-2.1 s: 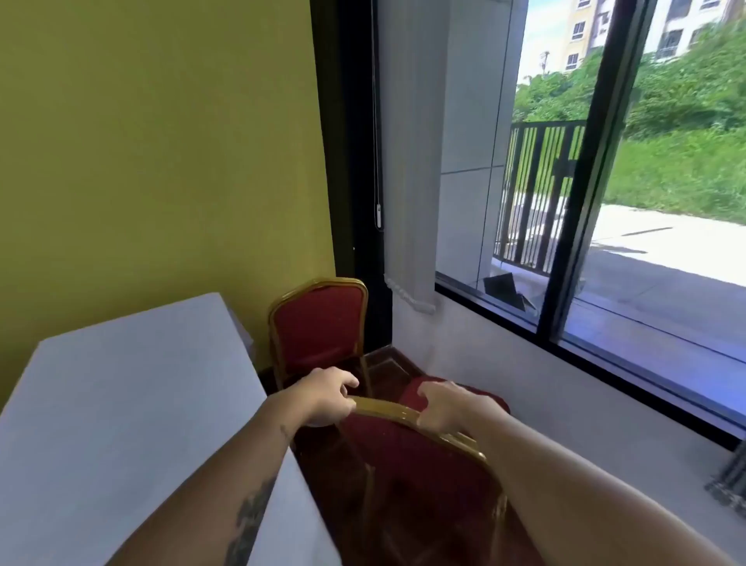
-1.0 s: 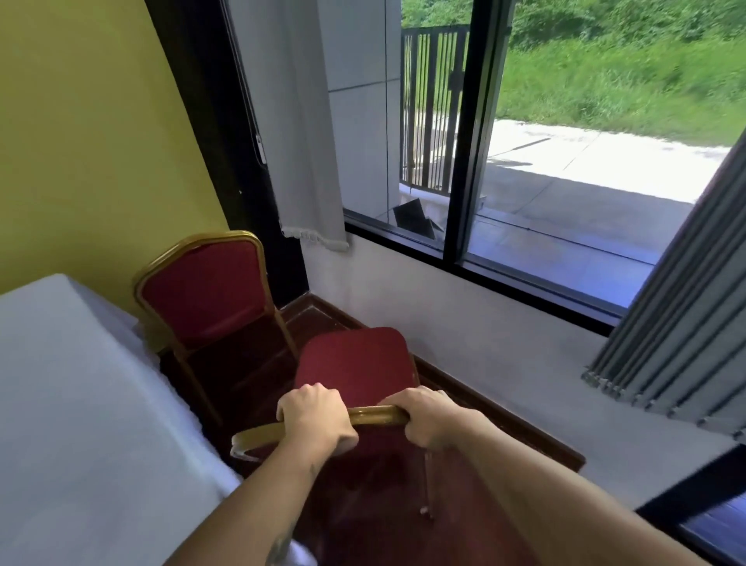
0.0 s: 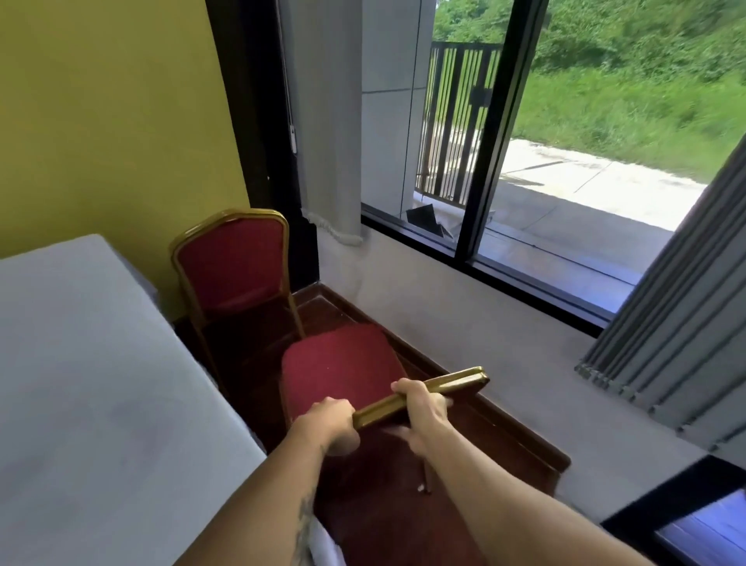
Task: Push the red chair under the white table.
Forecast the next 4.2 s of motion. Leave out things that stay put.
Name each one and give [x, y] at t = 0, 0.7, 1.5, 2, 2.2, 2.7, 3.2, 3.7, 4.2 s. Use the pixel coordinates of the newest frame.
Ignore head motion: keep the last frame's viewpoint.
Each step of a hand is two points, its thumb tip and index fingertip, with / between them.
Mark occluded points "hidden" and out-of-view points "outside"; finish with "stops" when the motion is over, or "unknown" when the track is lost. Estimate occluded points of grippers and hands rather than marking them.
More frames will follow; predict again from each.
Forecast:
red chair with gold frame: [364, 394] [388, 355] [361, 355] [384, 338] [382, 343] [361, 346] [326, 324] [300, 325] [286, 338]
left hand: [347, 436]/[354, 434] [439, 377]/[421, 373] [424, 368]/[406, 362] [440, 342]/[429, 344] [441, 340]/[427, 346] [414, 327]/[395, 333] [374, 303]/[357, 312] [348, 303]/[334, 313] [344, 319]/[317, 333]
right hand: [387, 386]/[410, 395] [445, 327]/[443, 325] [407, 300]/[401, 305] [409, 288]/[400, 286] [403, 287]/[391, 288] [378, 279]/[373, 282] [333, 266]/[326, 269] [299, 268]/[288, 273] [288, 280]/[285, 286]

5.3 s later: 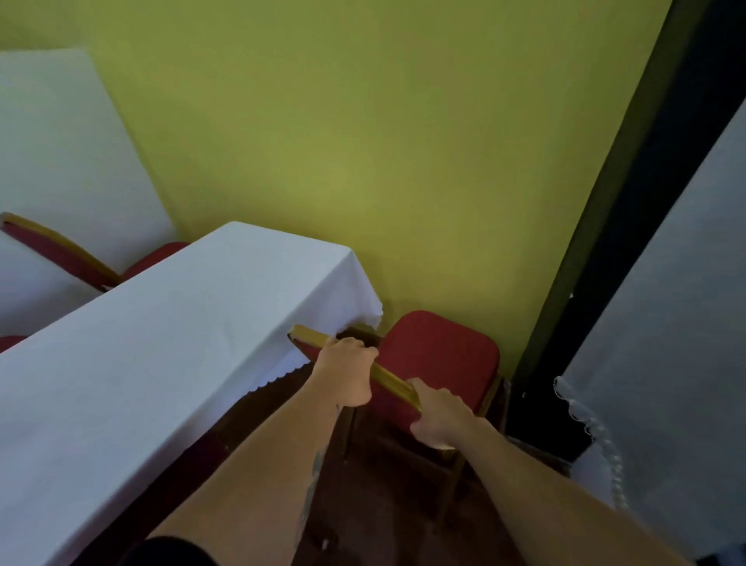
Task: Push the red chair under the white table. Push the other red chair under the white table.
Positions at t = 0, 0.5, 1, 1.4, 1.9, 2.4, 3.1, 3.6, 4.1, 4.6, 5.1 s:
red chair with gold frame: [410, 376] [404, 387] [389, 402] [382, 406] [391, 411] [369, 404] [337, 385] [322, 370] [311, 370] [289, 384] [289, 384]
left hand: [359, 385]/[372, 360] [378, 394]/[371, 382] [349, 452]/[359, 422] [312, 446]/[325, 438] [380, 471]/[383, 462] [394, 453]/[393, 441] [368, 416]/[364, 402] [347, 393]/[346, 379] [333, 395]/[337, 389] [91, 476]/[120, 446] outside
right hand: [416, 426]/[405, 381] [433, 428]/[412, 398] [498, 441]/[497, 426] [395, 406]/[400, 421] [463, 414]/[486, 400] [446, 368]/[452, 363] [395, 331]/[399, 330] [375, 315]/[378, 311] [368, 309]/[378, 314] [259, 359]/[283, 348] outside

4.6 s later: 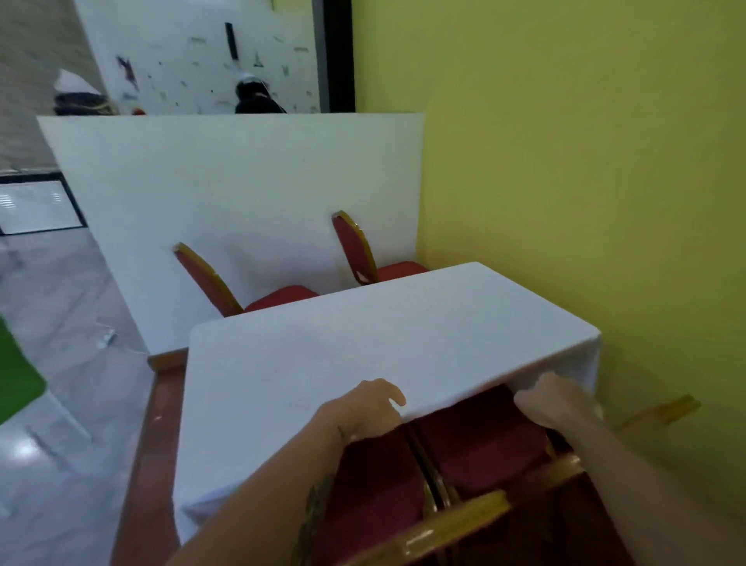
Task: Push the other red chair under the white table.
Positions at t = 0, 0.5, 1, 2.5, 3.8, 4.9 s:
red chair with white legs: [242, 301] [242, 301] [242, 301] [252, 304] [267, 301] [243, 292]
left hand: [389, 414]/[402, 403] [83, 370]/[116, 357] [78, 288]/[96, 286] [183, 259]/[188, 259] [208, 247]/[212, 252] [216, 240]/[230, 238]
right hand: [522, 397]/[539, 399] [213, 358]/[223, 344] [183, 295]/[188, 288] [196, 270]/[202, 270] [201, 268]/[203, 267] [193, 260]/[197, 258]

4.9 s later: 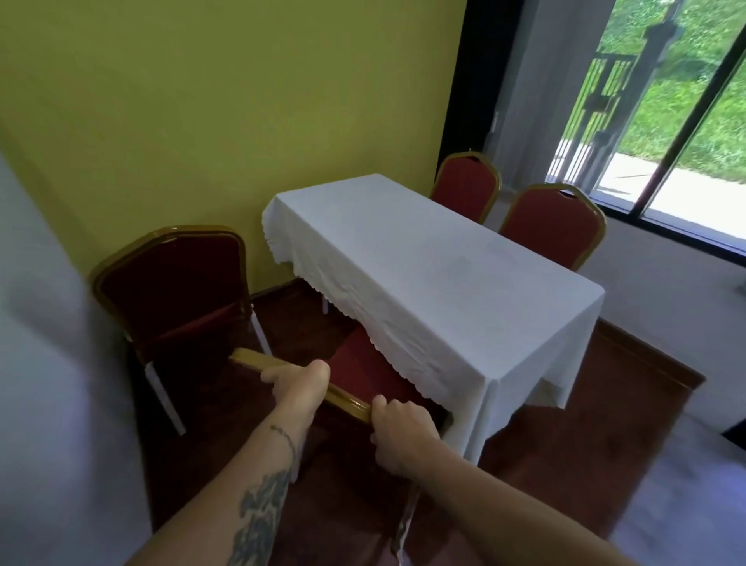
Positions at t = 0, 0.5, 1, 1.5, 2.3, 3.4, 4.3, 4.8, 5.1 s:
red chair with white legs: [356, 391] [332, 384] [332, 365] [331, 340] [337, 339] [267, 314] stops
red chair with white legs: [186, 306] [186, 306] [186, 306] [186, 306] [186, 306] [179, 298] [225, 294] [232, 294] [235, 307]
left hand: [322, 377]/[279, 376] [298, 361]/[260, 352] [291, 328]/[249, 322] [301, 293]/[276, 292] [291, 269]/[280, 279] [168, 243]/[177, 243] [148, 259]/[156, 253] [169, 242]/[152, 249] [155, 247]/[150, 248]
right hand: [373, 435]/[377, 414] [342, 421]/[347, 398] [326, 385]/[326, 356] [321, 350]/[322, 324] [306, 289]/[307, 274] [202, 245]/[199, 233] [196, 260]/[195, 247] [212, 270]/[210, 257] [191, 274]/[192, 261]

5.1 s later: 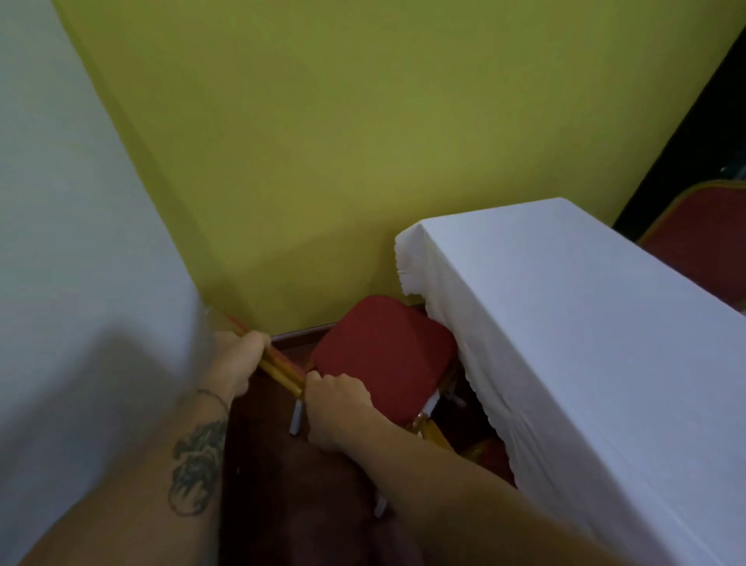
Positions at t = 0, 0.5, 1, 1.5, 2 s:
red chair with white legs: [350, 373] [342, 349] [366, 326] [391, 322] [397, 338]
left hand: [269, 347]/[262, 343] [277, 304]/[266, 293] [332, 289]/[320, 282] [360, 277]/[351, 274] [374, 303]/[368, 302]
right hand: [312, 419]/[316, 387] [269, 383]/[295, 344] [329, 358]/[345, 321] [369, 358]/[385, 351] [426, 421]/[439, 421]

